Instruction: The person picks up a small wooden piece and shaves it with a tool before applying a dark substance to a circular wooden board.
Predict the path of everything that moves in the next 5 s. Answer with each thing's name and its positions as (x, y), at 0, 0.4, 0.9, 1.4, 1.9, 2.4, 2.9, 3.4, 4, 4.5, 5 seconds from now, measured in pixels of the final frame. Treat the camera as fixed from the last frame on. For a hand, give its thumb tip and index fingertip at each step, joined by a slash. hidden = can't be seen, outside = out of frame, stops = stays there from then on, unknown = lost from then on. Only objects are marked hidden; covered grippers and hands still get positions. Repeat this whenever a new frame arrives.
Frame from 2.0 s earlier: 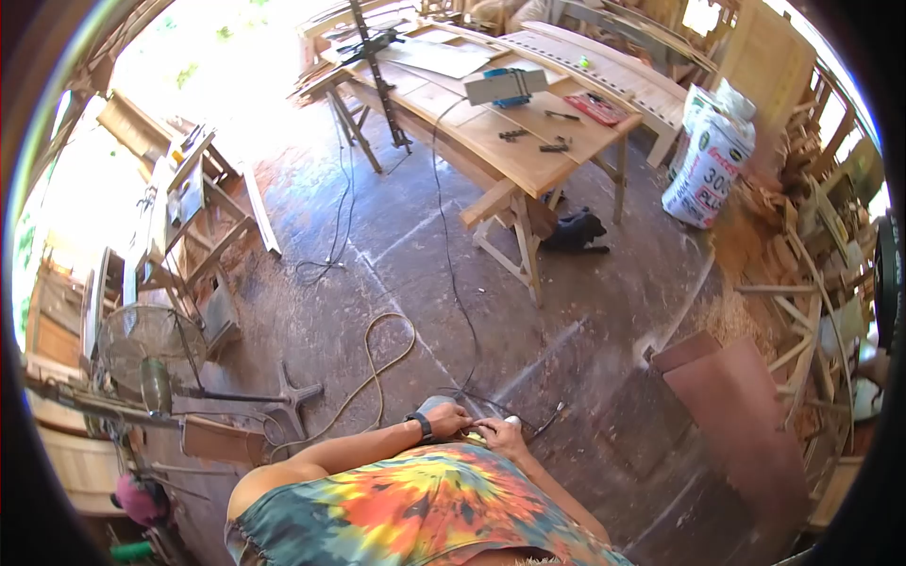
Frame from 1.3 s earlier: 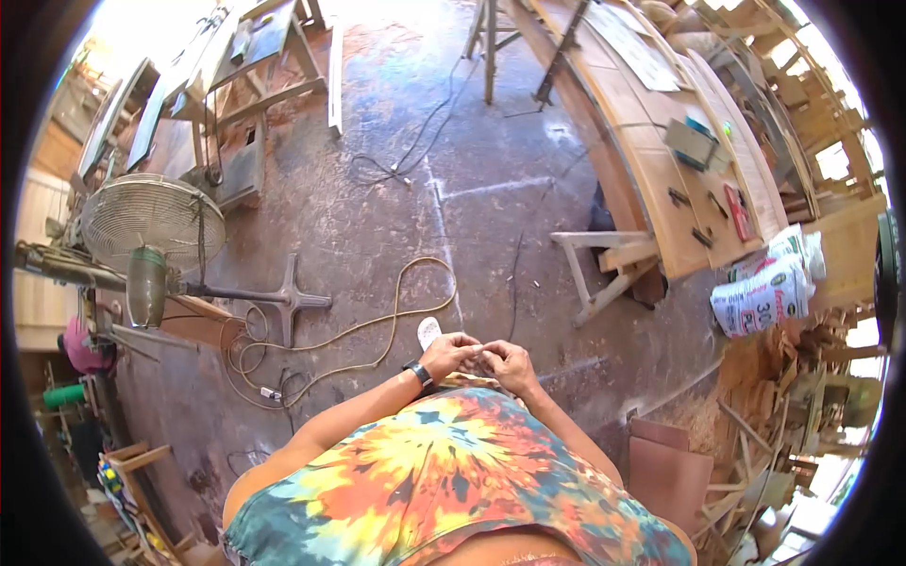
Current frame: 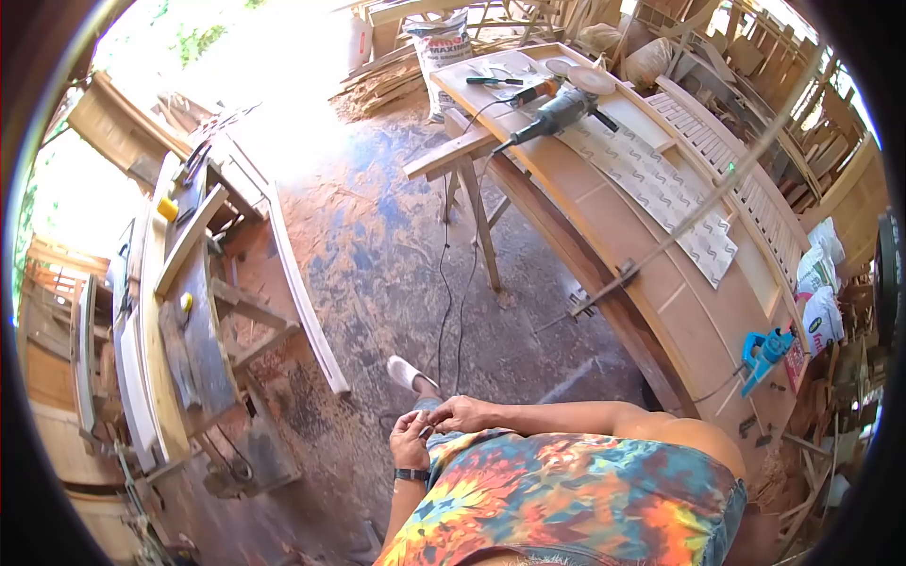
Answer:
blue-handled chisel: (493, 81) (493, 81) (493, 81) (494, 79) (479, 62) (417, 77) (364, 74) (301, 86) (263, 99) (234, 105) (214, 120)
round wooden board: (494, 67) (494, 67) (494, 67) (494, 67) (494, 67) (567, 76) (520, 16) (354, 99) (219, 157) (187, 190) (190, 198)
small thin wooden stick: (423, 420) (312, 278) hidden hidden hidden hidden hidden hidden hidden hidden hidden
left hand: (420, 414)/(418, 412) (312, 271)/(315, 272) (337, 148)/(336, 150) (406, 68)/(408, 69) (485, 52)/(489, 52) (566, 76)/(562, 78) (514, 21)/(515, 21) (357, 81)/(354, 81) (224, 140)/(221, 139) (191, 175)/(189, 174) (212, 163)/(210, 167)
right hand: (437, 428)/(430, 422) (388, 250)/(389, 247) (445, 100)/(457, 98) (474, 75)/(482, 82) (462, 63)/(465, 67) (403, 71)/(408, 82) (370, 73)/(368, 77) (309, 81)/(308, 84) (267, 103)/(269, 102) (236, 111)/(239, 110) (210, 127)/(215, 128)

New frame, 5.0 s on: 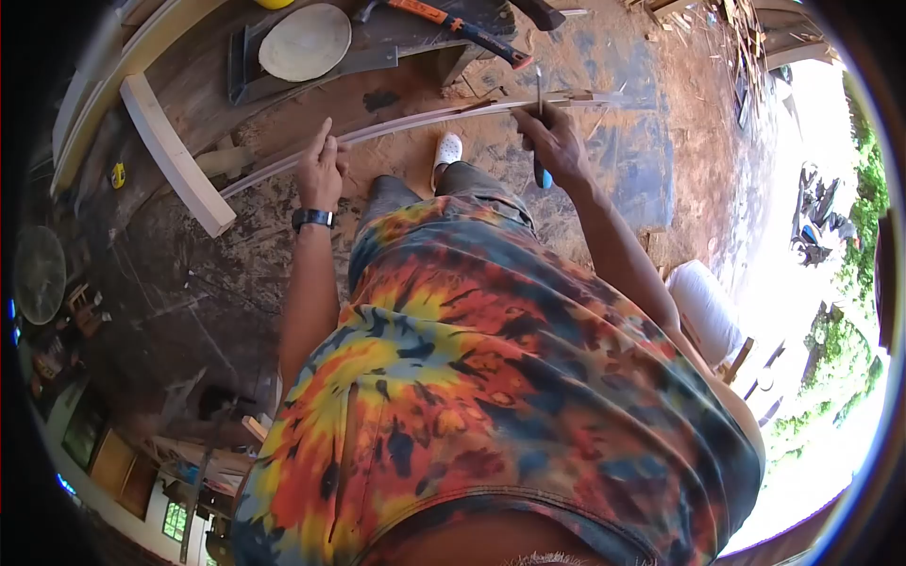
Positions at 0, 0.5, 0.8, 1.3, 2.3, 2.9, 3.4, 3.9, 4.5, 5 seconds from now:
blue-handled chisel: (541, 134) (447, 158) (383, 130) (398, 145) (214, 173) (219, 130) (232, 125) (174, 75) (150, 87) (150, 87)
small thin wooden stick: hidden (322, 107) (300, 84) (324, 44) (222, 73) (205, 55) (167, 137) (200, 215) (263, 94) (339, 45)
left hand: (330, 140)/(335, 124) (302, 98)/(311, 96) (279, 67)/(287, 57) (292, 44)/(308, 40) (222, 94)/(215, 65) (204, 73)/(216, 49) (169, 142)/(166, 125) (194, 212)/(189, 198) (257, 105)/(255, 91) (325, 86)/(320, 50)
right hand: (520, 110)/(518, 121) (348, 97)/(354, 70) (318, 58)/(319, 74) (340, 41)/(338, 6) (218, 64)/(193, 64) (233, 32)/(207, 34) (270, 141)/(275, 112) (197, 78)/(203, 65) (259, 120)/(258, 96) (346, 58)/(349, 42)

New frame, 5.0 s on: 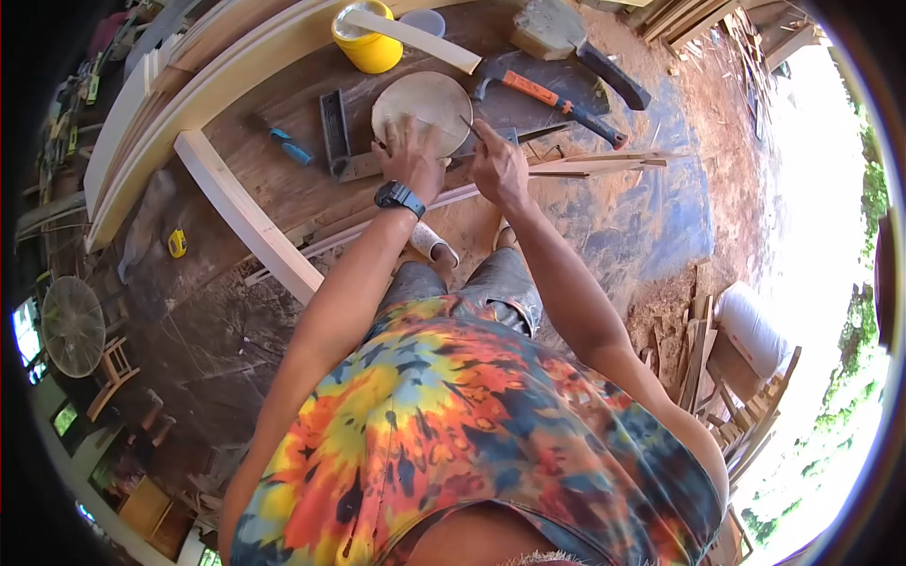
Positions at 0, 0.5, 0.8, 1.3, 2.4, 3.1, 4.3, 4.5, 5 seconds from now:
round wooden board: (422, 115) (405, 103) (388, 109) (447, 124) (447, 132) (449, 136) (445, 125) stops
small thin wooden stick: (469, 126) (468, 157) (423, 157) (463, 146) (463, 146) (467, 150) (479, 132) stops
metal try square: (343, 167) (308, 172) (267, 176) stops
left hand: (444, 166)/(437, 126) (428, 141)/(421, 114) (408, 147)/(402, 120) (456, 175)/(458, 147) (440, 179)/(449, 146) (430, 177)/(442, 146) (462, 172)/(451, 126) stops
right hand: (480, 141)/(477, 124) (478, 165)/(477, 160) (422, 162)/(422, 162) (478, 161)/(472, 138) (482, 170)/(465, 144) (486, 178)/(471, 150) (492, 158)/(482, 134) stops

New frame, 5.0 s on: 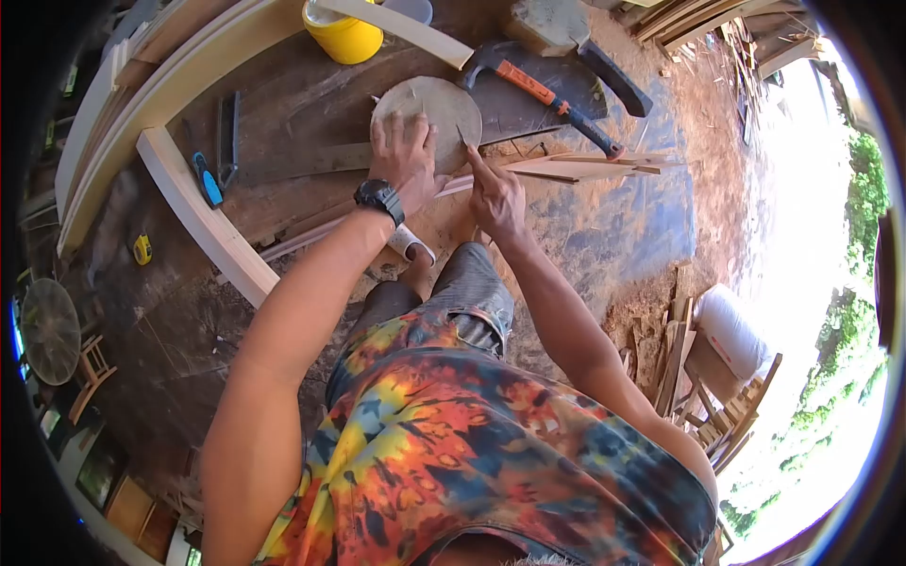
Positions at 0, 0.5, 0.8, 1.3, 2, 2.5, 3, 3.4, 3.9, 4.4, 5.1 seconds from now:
round wooden board: (426, 123) (426, 124) (426, 123) (421, 121) (413, 119) (405, 122) stops
small thin wooden stick: (463, 139) (460, 134) (461, 136) (458, 132) (475, 149) (450, 305) (372, 476) (337, 530) (333, 560) (311, 557) (217, 509)
right hand: (480, 170)/(470, 143) (474, 165)/(465, 137) (478, 176)/(467, 144) (477, 162)/(465, 135) (484, 168)/(470, 151) (486, 311)/(447, 319) (394, 468)/(376, 468) (346, 529)/(342, 520) (336, 557)/(331, 550) (310, 556)/(309, 550) (211, 510)/(215, 506)

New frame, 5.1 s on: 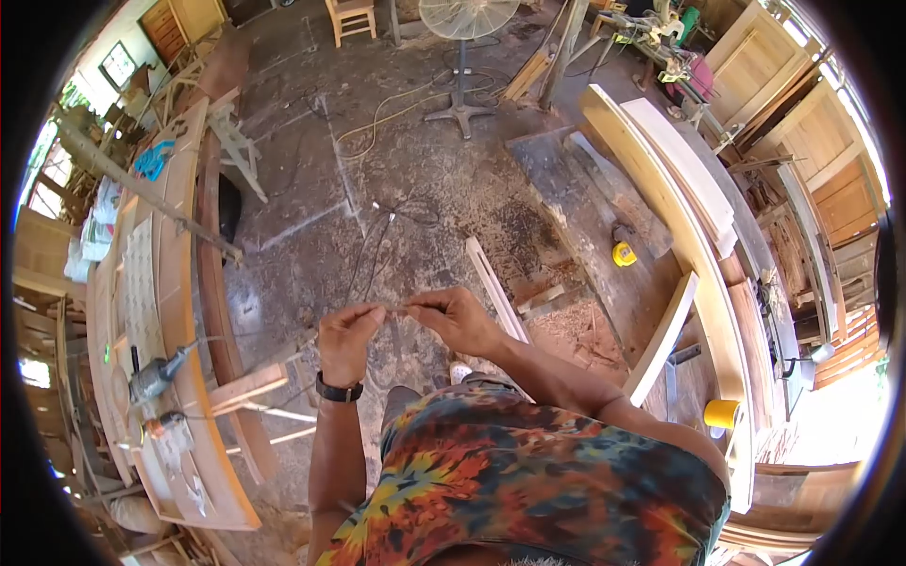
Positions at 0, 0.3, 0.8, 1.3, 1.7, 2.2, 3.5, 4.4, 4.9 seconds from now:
small thin wooden stick: (395, 310) (383, 261) (360, 146) (374, 76) (372, 38) (360, 26) outside outside outside
left hand: (376, 313)/(380, 307) (373, 264)/(373, 266) (351, 151)/(352, 155) (367, 77)/(370, 83) (366, 40)/(369, 44) (363, 24)/(365, 27) outside outside outside
right hand: (414, 310)/(406, 311) (396, 256)/(392, 256) (363, 128)/(363, 140) (376, 66)/(375, 72) (369, 33)/(370, 37) (364, 24)/(362, 27) outside outside outside

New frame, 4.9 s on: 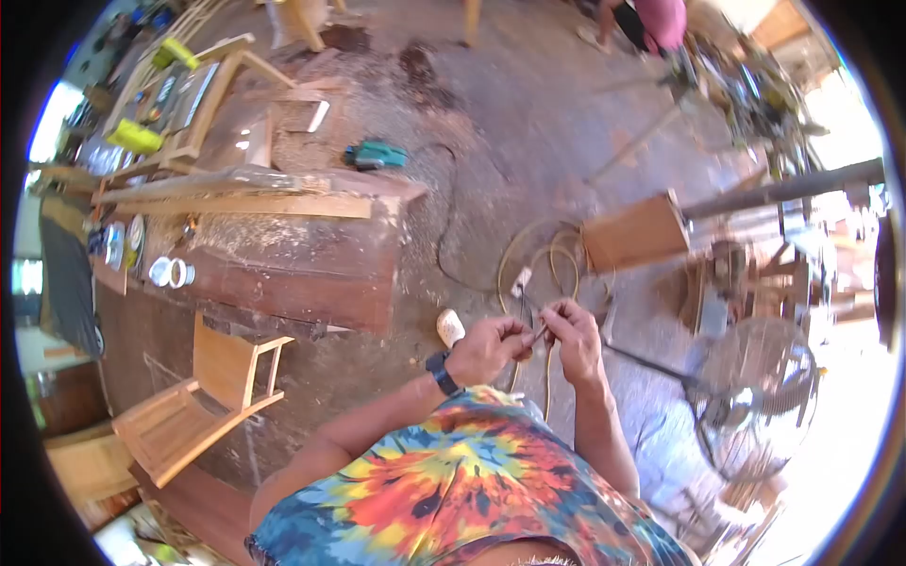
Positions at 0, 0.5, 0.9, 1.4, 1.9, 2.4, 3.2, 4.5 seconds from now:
small thin wooden stick: (539, 335) (578, 427) (577, 516) (587, 561) (640, 562) (672, 553) (715, 539) (763, 506)
left hand: (525, 332)/(528, 338) (566, 422)/(566, 428) (568, 516)/(563, 515) (587, 561)/(585, 557) (643, 560)/(638, 560) (675, 549)/(671, 549) (717, 537)/(715, 537) (766, 503)/(764, 503)
right hand: (547, 309)/(543, 320) (597, 412)/(586, 415) (595, 512)/(586, 510) (599, 561)/(596, 556) (644, 563)/(651, 553) (672, 555)/(674, 552) (718, 538)/(711, 540) (763, 508)/(761, 508)

